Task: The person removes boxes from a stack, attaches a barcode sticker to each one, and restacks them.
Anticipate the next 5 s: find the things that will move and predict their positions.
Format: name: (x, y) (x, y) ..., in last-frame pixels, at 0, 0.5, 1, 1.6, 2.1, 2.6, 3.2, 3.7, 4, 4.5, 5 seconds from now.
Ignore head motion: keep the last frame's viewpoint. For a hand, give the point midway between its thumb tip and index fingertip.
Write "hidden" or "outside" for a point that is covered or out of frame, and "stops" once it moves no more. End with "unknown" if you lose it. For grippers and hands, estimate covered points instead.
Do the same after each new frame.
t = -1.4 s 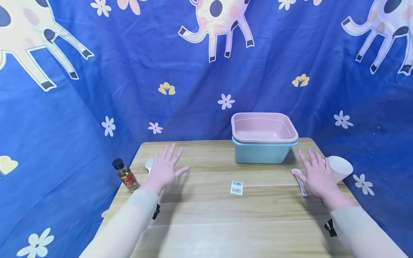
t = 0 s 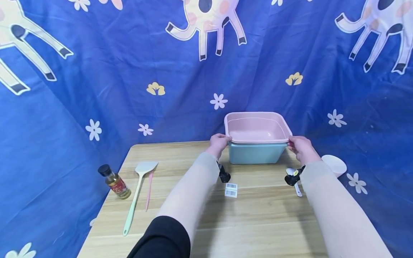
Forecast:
pink plastic box: (258, 130) (258, 129) (258, 121) (243, 107) (195, 110) (170, 128) (178, 146) (184, 149) stops
left hand: (219, 138) (219, 139) (217, 132) (198, 115) (147, 119) (120, 137) (134, 155) (141, 158) (142, 158) (151, 165) (204, 186)
right hand: (280, 137) (278, 139) (281, 130) (267, 112) (221, 115) (193, 134) (197, 155) (202, 157) (202, 157) (226, 173) (230, 190)

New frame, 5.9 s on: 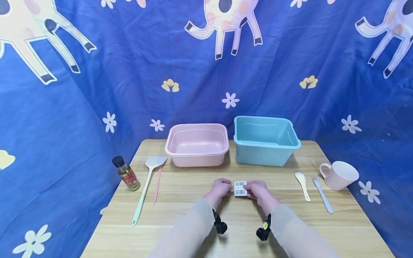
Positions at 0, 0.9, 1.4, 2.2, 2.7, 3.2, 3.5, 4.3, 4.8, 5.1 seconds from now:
white barcode sticker: (241, 184) (237, 176) (237, 177) (236, 180) (237, 180) (242, 177) (242, 175) (250, 175) (253, 175) (253, 175)
white barcode sticker: (241, 192) (236, 184) (236, 185) (235, 187) (236, 188) (237, 188) (238, 188) (239, 187) (241, 190) (238, 193)
pale blue sticker backing paper: (241, 188) (236, 180) (236, 181) (235, 183) (236, 185) (237, 183) (238, 183) (239, 183) (241, 186) (238, 188)
right hand: (233, 187) (228, 178) (224, 179) (225, 181) (228, 179) (231, 178) (235, 176) (243, 175) (247, 175) (248, 175)

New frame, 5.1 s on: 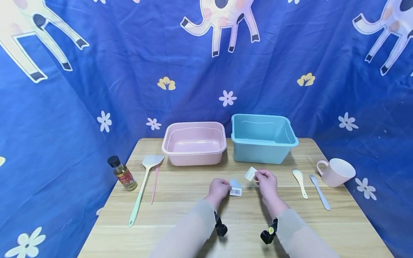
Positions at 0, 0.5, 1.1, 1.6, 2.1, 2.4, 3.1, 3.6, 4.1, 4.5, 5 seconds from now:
white barcode sticker: (251, 173) (248, 174) (243, 174) (242, 174) (245, 174) (248, 176) (256, 166) (261, 159) (262, 157) stops
left hand: (220, 188) (213, 183) (230, 172) (228, 175) (229, 176) (232, 176) (243, 165) (248, 157) (249, 155) stops
right hand: (245, 174) (243, 173) (236, 174) (231, 179) (243, 170) (244, 175) (251, 166) (254, 159) (254, 157) stops

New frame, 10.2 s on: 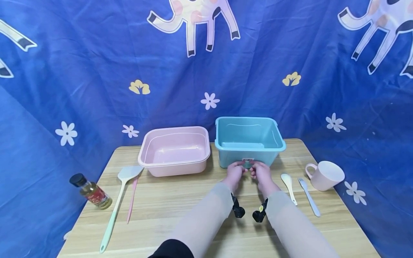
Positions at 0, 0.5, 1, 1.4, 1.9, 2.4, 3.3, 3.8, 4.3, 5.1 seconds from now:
white barcode sticker: hidden hidden hidden (217, 204) (216, 204) (219, 203) (217, 191) hidden hidden (220, 196)
pale blue sticker backing paper: hidden hidden hidden (217, 199) (216, 199) (218, 198) (215, 185) (213, 187) (213, 189) (218, 187)
left hand: (235, 166) (236, 164) (227, 166) (205, 178) (198, 200) (200, 201) (202, 192) (204, 193) (203, 194) (198, 192)
right hand: (242, 165) (242, 162) (241, 167) (225, 187) (212, 203) (213, 200) (207, 194) (204, 195) (206, 194) (214, 193)

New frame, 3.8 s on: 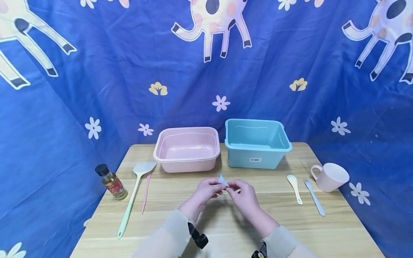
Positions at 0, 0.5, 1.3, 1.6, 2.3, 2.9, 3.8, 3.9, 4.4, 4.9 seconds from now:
pale blue sticker backing paper: (223, 181) (223, 183) (228, 181) (228, 182) (222, 181) (218, 180) (221, 199) stops
left hand: (215, 186) (214, 187) (209, 185) (216, 187) (210, 188) (203, 188) (205, 203) (205, 203) (202, 186) (221, 191)
right hand: (215, 188) (217, 187) (225, 186) (221, 187) (222, 186) (225, 186) (228, 186) (228, 186) (227, 186) (222, 186)

